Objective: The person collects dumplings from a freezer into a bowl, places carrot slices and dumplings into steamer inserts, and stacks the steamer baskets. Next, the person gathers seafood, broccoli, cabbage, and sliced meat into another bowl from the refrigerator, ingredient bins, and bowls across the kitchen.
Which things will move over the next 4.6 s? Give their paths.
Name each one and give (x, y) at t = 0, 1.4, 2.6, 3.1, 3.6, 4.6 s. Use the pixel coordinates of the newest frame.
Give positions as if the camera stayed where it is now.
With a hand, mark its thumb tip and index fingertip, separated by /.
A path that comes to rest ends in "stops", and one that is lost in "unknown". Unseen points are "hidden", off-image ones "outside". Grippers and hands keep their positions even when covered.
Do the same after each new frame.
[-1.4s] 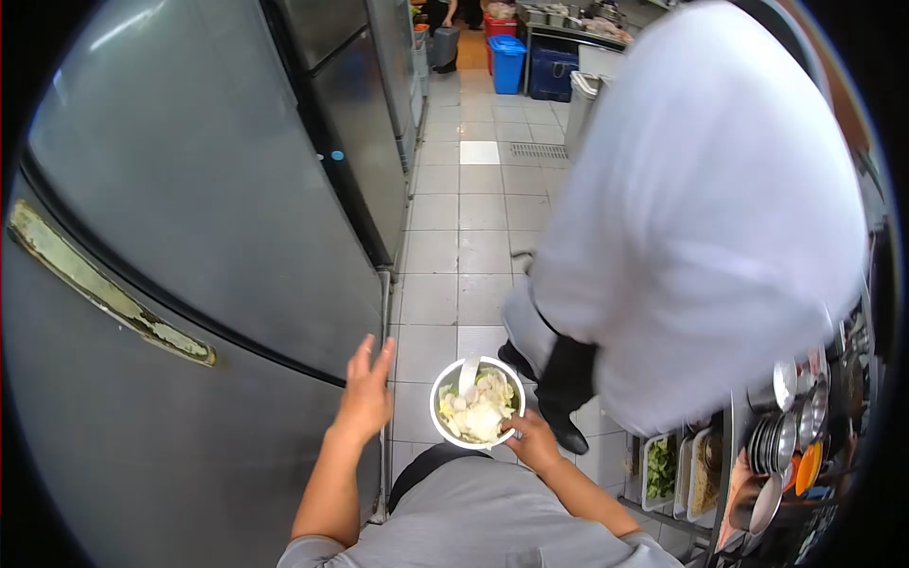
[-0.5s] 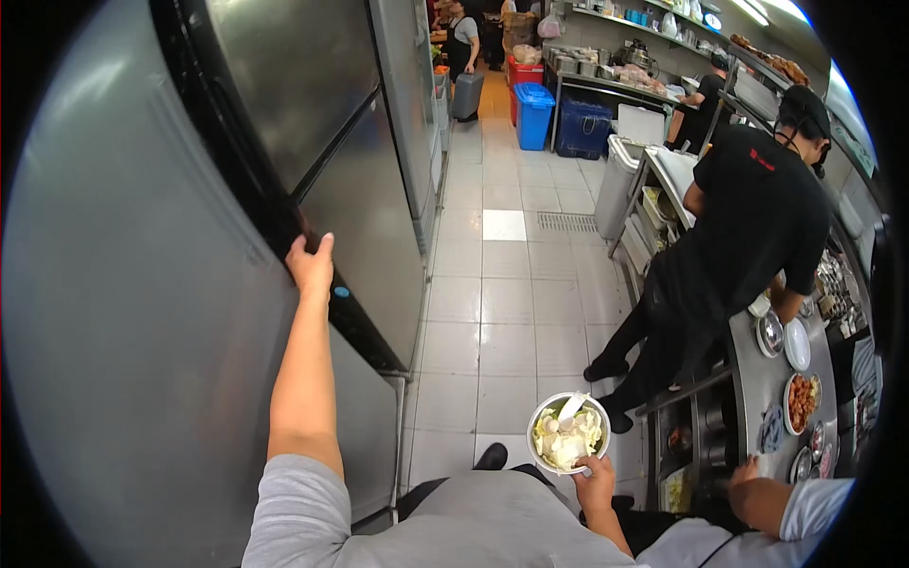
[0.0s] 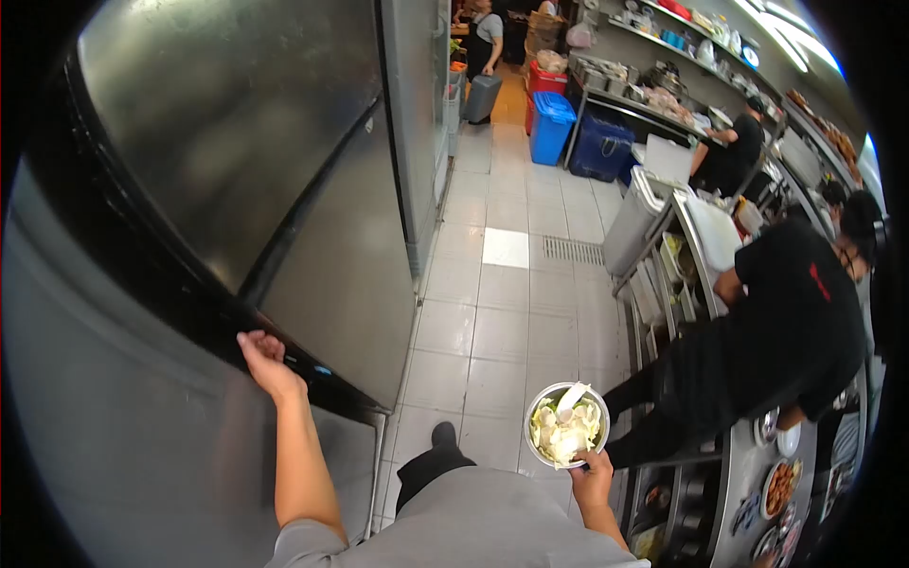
steel bowl of chopped cabbage: (567, 425) (598, 224) (534, 168) (518, 176) (529, 176) (635, 193)
lower refrigerator door: (345, 277) (463, 121) stops
left hand: (243, 334)/(264, 327) (338, 213)/(326, 212) (294, 213)/(288, 224) (300, 216)/(293, 226) (299, 222)/(291, 230) (622, 148)/(618, 139)
right hand: (568, 463)/(576, 455) (604, 253)/(605, 245) (543, 189)/(546, 179) (526, 197)/(529, 188) (539, 201)/(543, 191) (639, 216)/(643, 208)

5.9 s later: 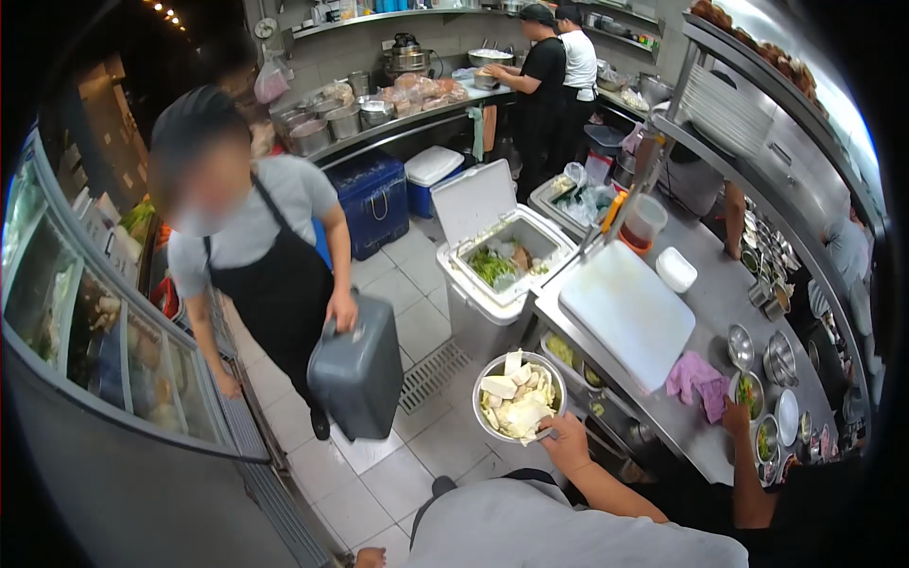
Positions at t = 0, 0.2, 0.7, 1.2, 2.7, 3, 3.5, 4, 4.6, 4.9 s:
steel bowl of chopped cabbage: (520, 398) (468, 348) (395, 224) (363, 162) (384, 126) (378, 121) (374, 116) (373, 117) (358, 103) (354, 101)
handful of raw meat slices: hidden hidden hidden hidden (340, 112) (337, 92) (337, 103) (344, 106) (352, 86) (351, 86)
white tofu piece: (498, 386) (447, 339) (379, 223) (352, 162) (382, 124) (377, 118) (372, 114) (369, 114) hidden hidden
left hand: (385, 542)/(385, 550) (360, 524)/(358, 528) (340, 385)/(343, 393) (317, 343)/(317, 351) (335, 112)/(338, 113) (333, 94)/(333, 92) (338, 102)/(338, 104) (346, 107)/(347, 106) (353, 84)/(357, 84) (355, 81)/(356, 86)
right hand: (538, 433)/(542, 422) (488, 382)/(491, 371) (419, 242)/(415, 232) (373, 175)/(373, 167) (375, 136)/(378, 131) (370, 129)/(372, 125) (368, 126)/(370, 120) (367, 126)/(370, 120) (357, 113)/(359, 108) (353, 110)/(355, 106)

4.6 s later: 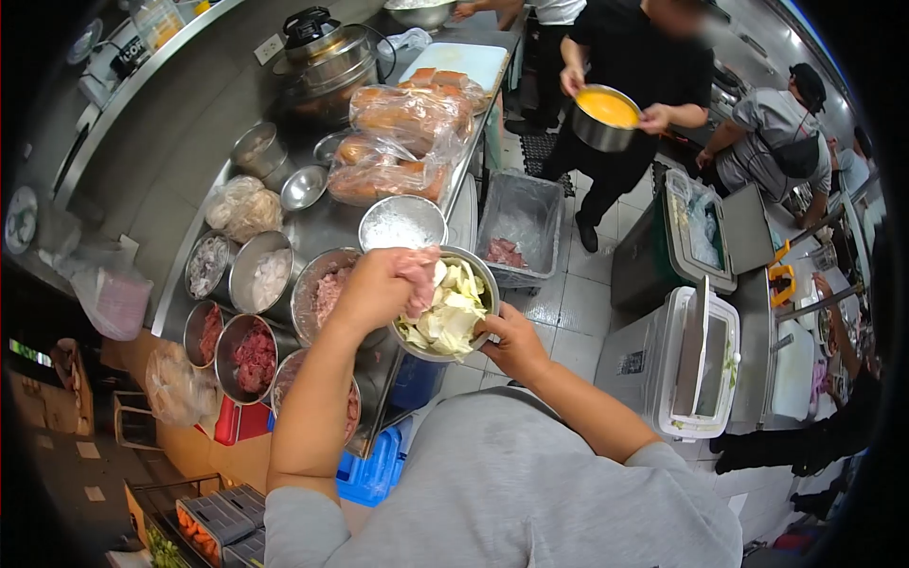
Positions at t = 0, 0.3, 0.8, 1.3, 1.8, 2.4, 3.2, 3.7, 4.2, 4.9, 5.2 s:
steel bowl of chopped cabbage: (445, 304) (430, 302) (433, 309) (430, 310) (413, 312) (411, 329) (521, 376) (689, 488) (725, 535) (771, 534) (775, 541)
handful of raw meat slices: (419, 278) (432, 291) (432, 306) (423, 315) (407, 310) (408, 328) (517, 370) (688, 486) (727, 532) (772, 532) (776, 540)
white tofu piece: hidden hidden hidden hidden (379, 307) (420, 326) (483, 354) (681, 475) (730, 522) (777, 522) (781, 531)
left hand: (416, 268)/(430, 264) (440, 271)/(440, 277) (412, 271)/(408, 267) (384, 296)/(393, 282) (419, 358)/(421, 346) (352, 333)/(353, 318) (473, 378)/(481, 380) (664, 494)/(666, 494) (720, 530)/(718, 532) (772, 526)/(770, 528) (776, 534)/(775, 536)
right hand: (476, 339)/(478, 328) (461, 340)/(464, 327) (461, 347)/(464, 330) (454, 351)/(453, 334) (443, 355)/(440, 338) (438, 370)/(435, 353) (537, 432)/(547, 411) (662, 542)/(696, 526) outside outside outside

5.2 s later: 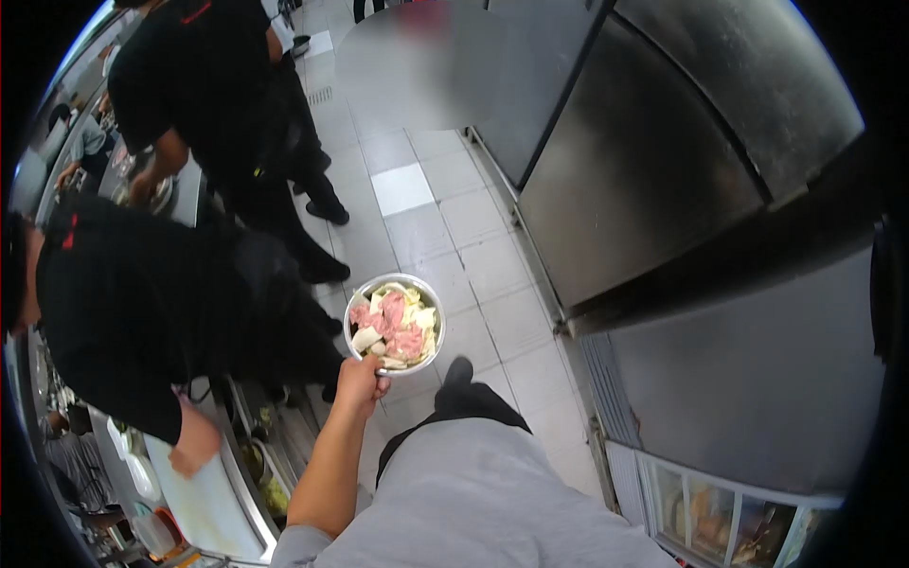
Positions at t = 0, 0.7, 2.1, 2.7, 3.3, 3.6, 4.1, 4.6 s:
steel bowl of chopped cabbage: (393, 324) (304, 155) (370, 5) outside outside outside outside outside
handful of raw meat slices: (391, 324) (301, 156) (369, 5) outside outside outside outside outside
white tofu piece: (365, 339) (289, 170) (363, 7) outside outside outside outside outside
left hand: (377, 359)/(382, 361) (300, 173)/(304, 173) (367, 8)/(369, 9) outside outside outside outside outside
right hand: (543, 486)/(555, 487) (568, 56)/(569, 31) (454, 38)/(457, 41) (413, 24)/(418, 28) (378, 1)/(382, 3) (382, 8)/(387, 10) outside outside

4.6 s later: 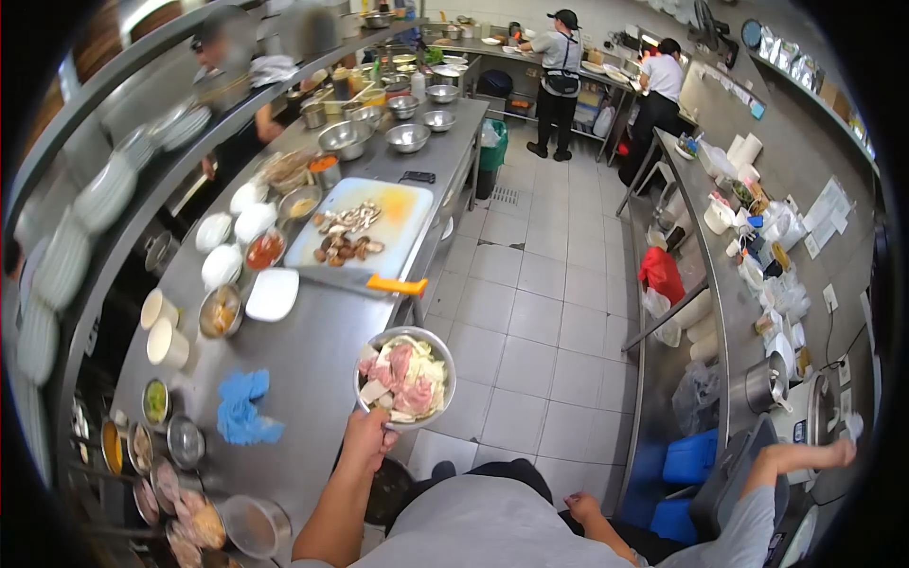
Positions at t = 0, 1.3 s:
steel bowl of chopped cabbage: (405, 378) (442, 124)
handful of raw meat slices: (402, 378) (442, 124)
white tofu piece: (374, 392) (431, 129)
left hand: (387, 413)/(395, 411) (442, 135)/(443, 136)
right hand: (561, 498)/(568, 498) (567, 254)/(576, 264)

